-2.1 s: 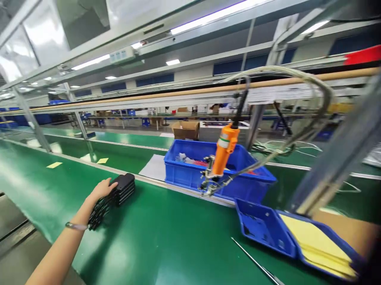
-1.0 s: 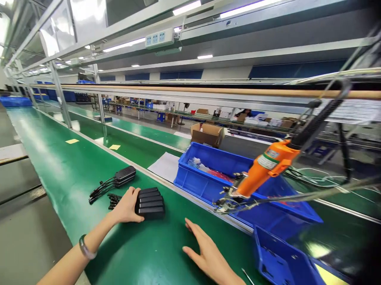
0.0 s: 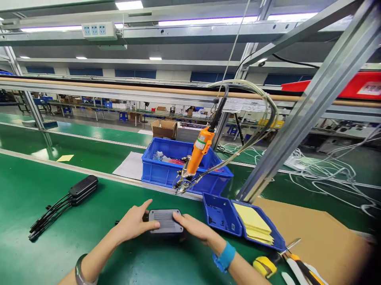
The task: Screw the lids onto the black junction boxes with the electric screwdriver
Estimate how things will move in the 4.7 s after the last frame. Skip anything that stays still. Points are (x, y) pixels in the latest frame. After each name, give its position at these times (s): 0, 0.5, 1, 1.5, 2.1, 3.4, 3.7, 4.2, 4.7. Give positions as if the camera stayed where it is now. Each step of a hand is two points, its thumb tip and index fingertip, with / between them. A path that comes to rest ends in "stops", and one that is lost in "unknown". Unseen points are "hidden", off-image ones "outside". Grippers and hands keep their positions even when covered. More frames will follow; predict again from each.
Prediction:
orange electric screwdriver: (199, 150) (201, 151) (214, 139) (208, 146) (244, 136) hidden (187, 132) (177, 139) (192, 129)
black junction box with cables: (165, 220) (172, 219) stops
left hand: (158, 226)/(153, 200) (167, 239)/(172, 219) (166, 235)/(172, 218) (168, 235)/(173, 218) (168, 237)/(172, 217) (167, 233)/(173, 216) stops
right hand: (172, 213)/(169, 227) (196, 167)/(202, 158) (218, 144)/(201, 144) (212, 153)/(198, 154) (255, 145)/(222, 141) unknown

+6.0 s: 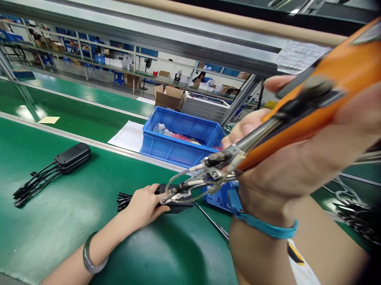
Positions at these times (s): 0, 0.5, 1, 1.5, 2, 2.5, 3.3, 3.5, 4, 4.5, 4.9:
orange electric screwdriver: hidden (253, 120) (271, 136) outside outside (312, 112) (249, 127) (251, 130) (373, 105) (280, 141) (282, 152)
black junction box with cables: (174, 198) (174, 199) (174, 196) (175, 193) (176, 195) (154, 168) (145, 175) stops

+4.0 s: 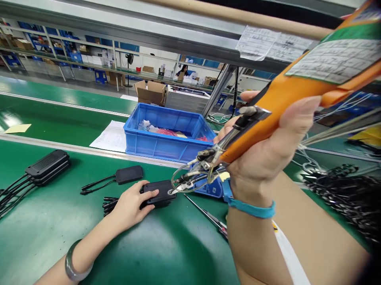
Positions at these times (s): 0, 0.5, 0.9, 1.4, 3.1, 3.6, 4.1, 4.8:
orange electric screwdriver: (298, 83) (238, 125) (240, 135) (225, 82) (198, 119) (224, 130) (255, 108) (231, 139)
black junction box with cables: (158, 191) (155, 192) (156, 192) (160, 192) (154, 194) (155, 193) (133, 168) (134, 169)
left hand: (151, 204)/(157, 192) (151, 204)/(157, 192) (151, 204)/(157, 192) (151, 205)/(158, 190) (154, 203)/(152, 183) (149, 197)/(149, 180) (139, 189)/(141, 175) (151, 207)/(156, 189)
right hand: (307, 98)/(243, 98) (225, 139)/(205, 135) (225, 151)/(206, 139) (233, 89)/(194, 85) (168, 144)/(170, 135) (175, 149)/(180, 143) (207, 136)/(213, 122) (193, 157)/(199, 150)

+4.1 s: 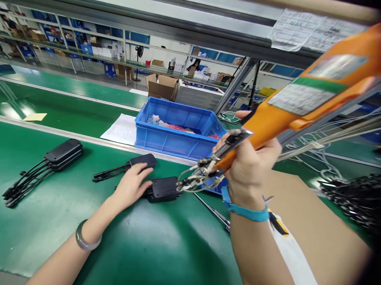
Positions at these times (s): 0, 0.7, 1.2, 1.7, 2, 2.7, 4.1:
orange electric screwdriver: (295, 101) (256, 136) (252, 125) (247, 113) (236, 119) (281, 86) (289, 93)
black junction box with cables: (165, 188) (165, 188) (165, 187) (168, 188) (168, 189) (175, 189) (174, 189)
left hand: (149, 182)/(151, 169) (159, 200)/(165, 183) (157, 199)/(164, 183) (158, 201)/(165, 184) (155, 206)/(165, 184) (166, 205)/(173, 184) (169, 200)/(170, 181)
right hand: (230, 131)/(239, 116) (211, 153)/(217, 146) unknown

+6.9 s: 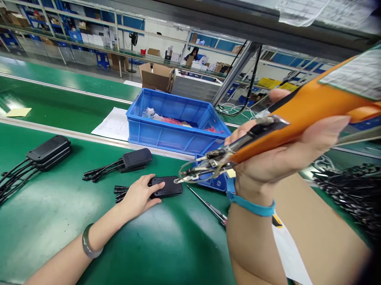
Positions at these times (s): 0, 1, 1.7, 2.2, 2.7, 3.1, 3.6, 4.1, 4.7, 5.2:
orange electric screwdriver: hidden (236, 123) (213, 105) (190, 114) (207, 121) (225, 129) (222, 146) (232, 138) (241, 130) (227, 131)
black junction box with cables: (167, 186) (168, 188) (171, 186) (169, 187) (170, 186) (167, 187) (165, 187) (139, 153) stops
left hand: (158, 199)/(164, 184) (156, 199)/(164, 185) (162, 198)/(169, 184) (162, 198)/(168, 184) (163, 197)/(165, 181) (165, 198)/(163, 180) (164, 197)/(163, 180) (134, 163)/(131, 147) (159, 199)/(166, 184) (159, 199)/(165, 184)

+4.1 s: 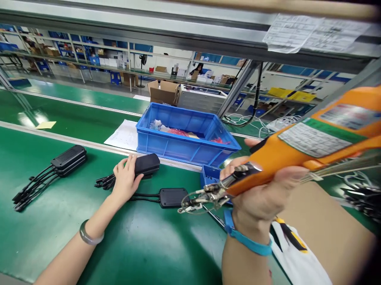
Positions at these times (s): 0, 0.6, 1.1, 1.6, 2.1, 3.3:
orange electric screwdriver: (231, 149) (241, 142) (228, 142) (275, 145) (237, 141) (218, 126)
black junction box with cables: (173, 197) (174, 198) (174, 198) (171, 194) (168, 191) (177, 200)
left hand: (141, 171)/(139, 156) (165, 209)/(172, 194) (165, 209)/(171, 194) (163, 204)/(168, 191) (161, 202)/(166, 189) (167, 208)/(173, 197)

